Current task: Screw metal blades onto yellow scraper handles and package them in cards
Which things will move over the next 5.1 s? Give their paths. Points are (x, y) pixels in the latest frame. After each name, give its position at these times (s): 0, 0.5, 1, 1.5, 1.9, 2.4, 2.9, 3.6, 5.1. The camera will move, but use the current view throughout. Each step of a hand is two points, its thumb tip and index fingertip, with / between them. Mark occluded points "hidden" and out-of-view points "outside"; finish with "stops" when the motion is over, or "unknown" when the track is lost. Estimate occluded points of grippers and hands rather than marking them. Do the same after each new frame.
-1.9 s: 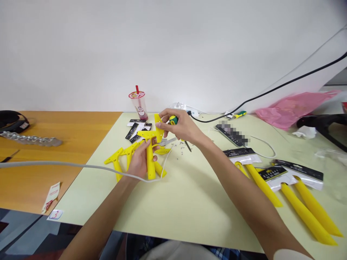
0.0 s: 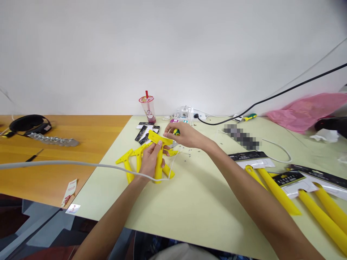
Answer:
yellow scraper handle: (159, 157) (160, 159) (161, 159) (162, 160) (163, 161) (162, 162) (163, 162) (161, 161) (168, 158)
green and yellow screwdriver: (176, 132) (179, 128) (181, 125) (177, 130) (177, 133) (177, 134) (178, 135) (181, 135) (206, 145)
metal scraper blade: hidden hidden (171, 129) (166, 138) (167, 139) (167, 140) (168, 141) (166, 139) (170, 136)
yellow plastic clamp plate: (160, 139) (161, 140) (165, 142) (168, 144) (169, 145) (168, 145) (169, 146) (166, 144) (170, 140)
left hand: (163, 141)/(165, 144) (165, 142)/(164, 148) (168, 145)/(169, 149) (173, 148)/(172, 152) (172, 147)/(171, 152) (171, 145)/(170, 150) (170, 145)/(170, 153) (165, 144)/(168, 151) (170, 140)/(174, 142)
right hand: (166, 134)/(167, 136) (176, 145)/(175, 143) (168, 130)/(169, 127) (163, 137)/(165, 138) (163, 140)/(167, 143) (164, 142)/(167, 143) (165, 143)/(170, 145) (164, 138)/(175, 145) (201, 154)/(202, 151)

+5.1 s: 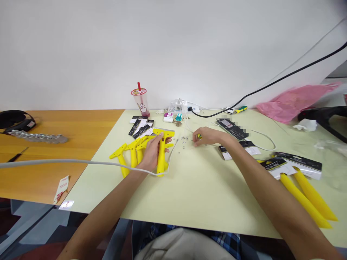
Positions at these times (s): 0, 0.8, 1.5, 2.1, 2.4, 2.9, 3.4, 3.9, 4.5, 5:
yellow scraper handle: (162, 150) (162, 150) (162, 151) (166, 154) (169, 157) (168, 158) (161, 149) stops
green and yellow screwdriver: (199, 136) (186, 145) (182, 147) (189, 131) (187, 133) (186, 133) (193, 136) (188, 142) stops
metal scraper blade: (164, 129) (165, 130) (166, 129) (174, 133) (171, 132) (167, 129) (163, 126) stops
yellow plastic clamp plate: (164, 133) (164, 133) (165, 133) (173, 137) (178, 142) (179, 144) (163, 131) stops
left hand: (164, 133)/(167, 135) (166, 133)/(168, 135) (167, 133)/(168, 136) (175, 139)/(175, 139) (180, 144)/(181, 141) (182, 146)/(183, 145) (166, 132)/(165, 131) (161, 131)/(161, 130) stops
right hand: (195, 145)/(195, 143) (183, 154)/(182, 152) (181, 150)/(180, 152) (175, 132)/(178, 136) (174, 136)/(176, 138) (175, 139)/(176, 139) (187, 142)/(187, 142) (185, 148)/(184, 149) (186, 145)/(184, 147) (184, 143)/(184, 144)

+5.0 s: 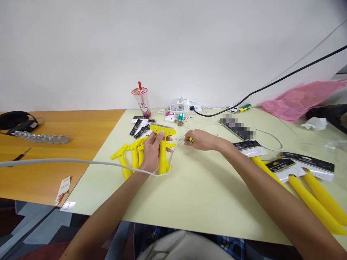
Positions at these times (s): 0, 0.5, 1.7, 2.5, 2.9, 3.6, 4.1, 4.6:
yellow scraper handle: (163, 149) (168, 154) (168, 155) (169, 156) (166, 154) (185, 137) (182, 135) (190, 151)
green and yellow screwdriver: (191, 139) (186, 134) (185, 137) (189, 134) (193, 131) (244, 145) stops
metal scraper blade: (163, 126) (171, 131) (170, 132) (172, 133) (171, 130) (186, 86) (183, 97) (204, 131)
yellow plastic clamp plate: (163, 130) (171, 136) (170, 136) (173, 137) (170, 135) (186, 97) (182, 104) (202, 136)
left hand: (165, 132)/(165, 131) (174, 137)/(174, 138) (175, 138)/(174, 139) (177, 139)/(177, 140) (174, 137)/(172, 135) (194, 99)/(192, 101) (188, 106)/(188, 107) (206, 136)/(204, 137)
right hand: (186, 143)/(186, 145) (177, 135)/(179, 138) (176, 138)/(179, 139) (177, 140)/(181, 137) (181, 131)/(186, 132) (235, 144)/(241, 148) stops

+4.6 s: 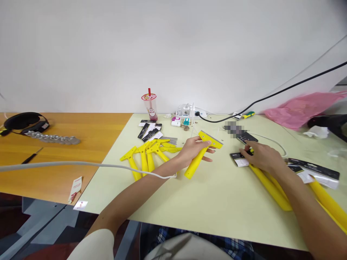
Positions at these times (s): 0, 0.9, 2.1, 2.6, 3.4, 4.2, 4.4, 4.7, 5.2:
yellow scraper handle: (199, 155) (197, 169) (196, 169) (211, 159) (170, 142) (177, 152) (178, 154) (180, 157) (179, 159)
green and yellow screwdriver: (251, 151) (244, 151) (228, 156) (226, 152) (224, 147) (219, 140) (219, 130) (207, 136) (204, 138)
metal scraper blade: (212, 136) (214, 155) (211, 153) (219, 161) (166, 111) (181, 129) (181, 132) (183, 135) (182, 136)
yellow plastic clamp plate: (210, 141) (211, 157) (209, 156) (214, 160) hidden hidden hidden hidden hidden
left hand: (215, 141)/(212, 142) (209, 158)/(209, 156) (211, 155)/(200, 153) (209, 165)/(219, 155) (167, 125)/(162, 122) (180, 138)/(175, 139) (182, 140)/(176, 140) (186, 144)/(179, 142) (185, 145)/(178, 144)
right hand: (241, 149)/(247, 152) (233, 149)/(239, 150) (224, 155)/(207, 155) (225, 156)/(210, 156) (215, 150)/(215, 149) (210, 141)/(209, 143) (203, 130)/(201, 133) (195, 136)/(193, 141) (191, 141)/(192, 144)

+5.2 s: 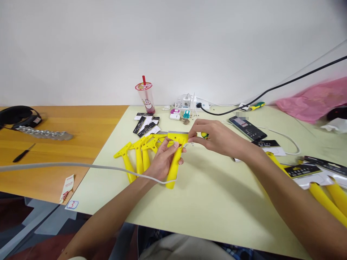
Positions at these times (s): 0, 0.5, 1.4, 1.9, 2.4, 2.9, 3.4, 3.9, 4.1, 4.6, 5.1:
green and yellow screwdriver: (204, 134) (204, 134) (207, 134) (211, 130) (187, 173) (191, 162) (207, 138) (205, 137) (206, 136) (204, 136) (202, 137)
metal scraper blade: (179, 132) (180, 134) (187, 138) (183, 135) (174, 131) (176, 131) (181, 134) (181, 135) (181, 135) (179, 134) (177, 133)
left hand: (182, 143)/(175, 141) (183, 145)/(177, 142) (187, 148)/(179, 144) (182, 144)/(176, 143) (174, 139)/(169, 140) (174, 139)/(169, 139) (181, 143)/(176, 142) (183, 145)/(176, 142) (184, 147)/(176, 144) (182, 145)/(175, 142) (180, 144)/(173, 141)
right hand: (190, 138)/(190, 141) (190, 140)/(191, 141) (191, 145)/(195, 143) (191, 139)/(194, 134) (181, 191)/(185, 176) (184, 168)/(185, 170) (193, 137)/(189, 142) (192, 140)/(190, 142) (190, 142)/(192, 143) (189, 140)/(192, 141) (186, 138)/(188, 139)

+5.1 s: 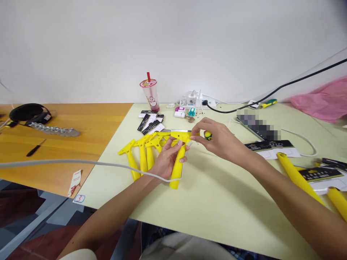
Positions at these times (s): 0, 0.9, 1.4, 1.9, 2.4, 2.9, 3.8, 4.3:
yellow scraper handle: (179, 157) (182, 160) (182, 161) (184, 164) (183, 162) stops
green and yellow screwdriver: (208, 135) (213, 136) (227, 127) (270, 100) (223, 125) (220, 127) (214, 128) (208, 129)
metal scraper blade: (182, 131) (186, 134) (188, 135) (193, 138) (190, 136) stops
left hand: (185, 142)/(178, 139) (187, 146)/(180, 144) (187, 145)/(181, 143) (191, 147)/(185, 146) (188, 146)/(182, 145) stops
right hand: (192, 136)/(194, 137) (190, 141)/(201, 141) (205, 128)/(207, 124) (250, 102)/(281, 77) (215, 135)/(215, 118) (209, 136)/(210, 127) (205, 136)/(198, 123) (204, 135)/(191, 119)

